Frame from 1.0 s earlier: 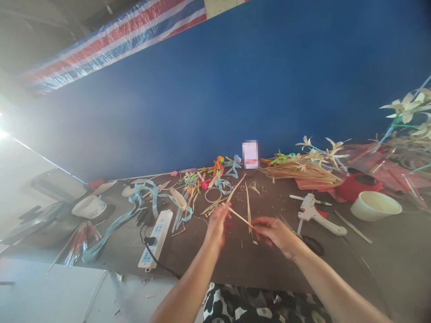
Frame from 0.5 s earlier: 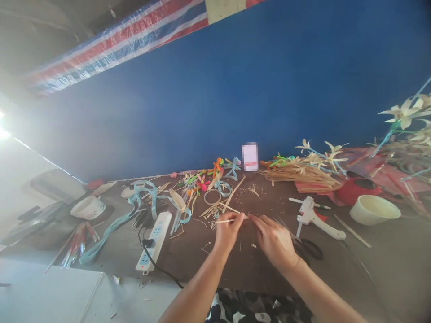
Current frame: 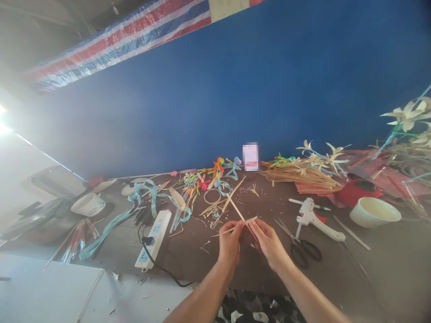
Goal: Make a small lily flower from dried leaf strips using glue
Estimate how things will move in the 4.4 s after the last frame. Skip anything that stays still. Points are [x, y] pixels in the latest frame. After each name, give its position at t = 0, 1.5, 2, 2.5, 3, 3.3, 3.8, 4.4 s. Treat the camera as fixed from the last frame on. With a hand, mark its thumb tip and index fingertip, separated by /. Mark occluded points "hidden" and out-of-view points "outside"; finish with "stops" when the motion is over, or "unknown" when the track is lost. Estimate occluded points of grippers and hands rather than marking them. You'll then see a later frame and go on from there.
black-handled scissors: [297, 242] [297, 242] [294, 240] [273, 256] [268, 252] [268, 252] [275, 231] [277, 228]
dried leaf strip: [236, 228] [240, 222] [251, 226] [250, 229] [252, 232] [252, 232] [255, 237] [248, 227]
thin wooden stick: [238, 212] [227, 217] stops
left hand: [243, 222]/[244, 228] [234, 224]/[232, 228] [246, 226]/[242, 229] [245, 231]/[242, 232] [247, 234]/[244, 234] [248, 234]/[244, 233] [251, 235]/[247, 235] [258, 232]/[258, 232]
right hand: [251, 224]/[249, 230] [229, 235]/[225, 236] [304, 252]/[308, 251] [289, 268]/[277, 274] [273, 261]/[273, 270] [272, 261]/[274, 271] [273, 244]/[271, 240] [266, 235]/[271, 232]

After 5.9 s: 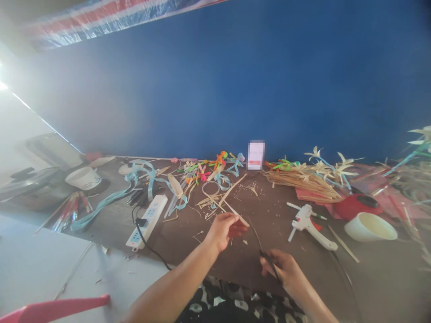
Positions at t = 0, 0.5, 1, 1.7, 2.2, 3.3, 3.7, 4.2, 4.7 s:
black-handled scissors: [264, 253] [265, 253] [267, 253] [274, 258] [274, 257] [280, 267] [285, 254] [276, 251] [277, 249]
dried leaf strip: [238, 215] [241, 217] [242, 217] [239, 211] [241, 210] [241, 211] [242, 209] [243, 209] [248, 213]
left hand: [240, 217]/[240, 219] [243, 219]/[244, 222] [244, 220]/[246, 223] [242, 214]/[243, 220] [245, 217]/[244, 222] [246, 217]/[245, 222] [246, 217]/[245, 221] [247, 216]/[247, 220] [248, 223]/[251, 226]
right hand: [261, 259]/[265, 270] [263, 259]/[270, 274] [263, 257]/[273, 271] [275, 265]/[283, 274] [274, 263]/[284, 272] [274, 273]/[288, 275] [283, 262]/[294, 267] [273, 257]/[286, 263] [275, 256]/[287, 259]

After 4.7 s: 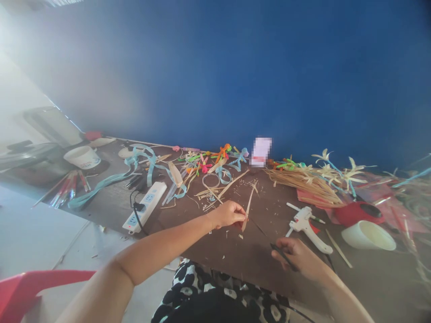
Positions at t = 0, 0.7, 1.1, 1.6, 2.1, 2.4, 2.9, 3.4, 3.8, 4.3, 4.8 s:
black-handled scissors: [273, 247] [275, 245] [274, 245] [273, 238] [266, 212] [272, 214] [266, 219] [262, 223] [264, 222] stops
dried leaf strip: [248, 209] [250, 215] [249, 215] [238, 225] [250, 223] [252, 222] [251, 215] [255, 206] [256, 206] [257, 207] [257, 209]
left hand: [247, 219]/[249, 222] [245, 221]/[247, 223] [246, 219]/[246, 221] [244, 220]/[244, 220] [254, 227]/[253, 217] [249, 224]/[251, 213] [252, 213]/[250, 212] [255, 202]/[254, 203] stops
right hand: [271, 254]/[282, 258] [273, 254]/[284, 257] [270, 252]/[281, 256] [269, 241]/[276, 250] [257, 220]/[260, 219] [259, 220]/[265, 219] [253, 223]/[259, 221] [260, 227]/[258, 226] [264, 228]/[264, 235] [264, 227]/[265, 235] [264, 229]/[267, 237]

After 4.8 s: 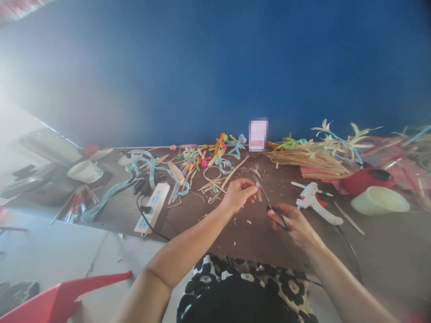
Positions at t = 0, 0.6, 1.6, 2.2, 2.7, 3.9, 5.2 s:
black-handled scissors: [270, 206] [272, 209] [273, 211] [273, 211] [279, 214] [277, 215] [274, 230]
dried leaf strip: [259, 193] [260, 195] [262, 200] [262, 200] [260, 203] [255, 207] [247, 201]
left hand: [258, 188]/[257, 190] [258, 191]/[258, 191] [261, 194]/[261, 194] [262, 193]/[260, 194] [263, 197]/[260, 197] [259, 205]/[259, 203] [247, 196]/[247, 198]
right hand: [269, 211]/[273, 219] [272, 214]/[273, 220] [274, 216]/[274, 221] [272, 215]/[277, 223] [282, 218]/[281, 227] [281, 222]/[283, 228] [271, 236]/[278, 242]

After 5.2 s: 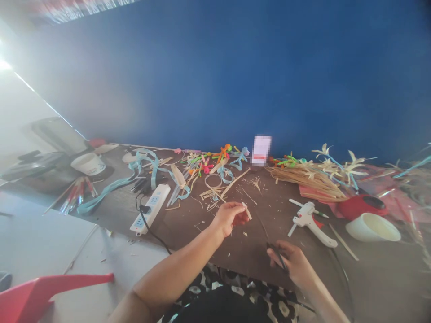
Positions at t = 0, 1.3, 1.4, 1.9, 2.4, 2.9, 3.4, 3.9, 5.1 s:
dried leaf strip: [247, 212] [251, 212] [251, 213] [251, 212] [251, 213] [251, 215] [251, 215] [251, 217] [215, 211]
left hand: [247, 207]/[246, 209] [251, 208]/[249, 210] [251, 208]/[249, 211] [251, 208]/[249, 210] [251, 208]/[248, 211] [252, 211]/[249, 213] [251, 212]/[249, 214] [250, 213]/[249, 215] [218, 214]/[218, 212]
right hand: [267, 250]/[274, 257] [269, 252]/[274, 259] [269, 253]/[273, 258] [267, 252]/[274, 259] [266, 253]/[275, 261] [266, 254]/[275, 259] [264, 253]/[274, 259] [266, 251]/[274, 259] [266, 231]/[267, 233]

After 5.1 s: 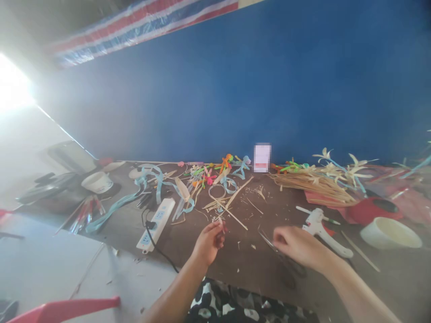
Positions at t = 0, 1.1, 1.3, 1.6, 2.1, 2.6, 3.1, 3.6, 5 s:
black-handled scissors: [277, 251] [270, 237] stops
dried leaf strip: [221, 224] [254, 235] [259, 251] [265, 255] [264, 227] [265, 229] [265, 247] [270, 239] [271, 221]
thin wooden stick: [236, 219] [238, 223] [240, 234] [241, 236] [254, 210] [244, 221] [245, 232] [249, 224] [278, 192]
left hand: [224, 227]/[224, 225] [256, 239]/[258, 244] [259, 250]/[259, 256] [261, 256]/[263, 258] [261, 234]/[260, 237] [263, 239]/[263, 241] [266, 249]/[266, 254] [267, 243]/[269, 248] [270, 223]/[269, 225]
right hand: [275, 243]/[276, 245] [257, 233]/[262, 246] [260, 243]/[265, 258] [267, 246]/[273, 261] [277, 226]/[278, 237] [265, 234]/[272, 246] [266, 242]/[275, 257] [272, 236]/[279, 248] [275, 215]/[276, 220]

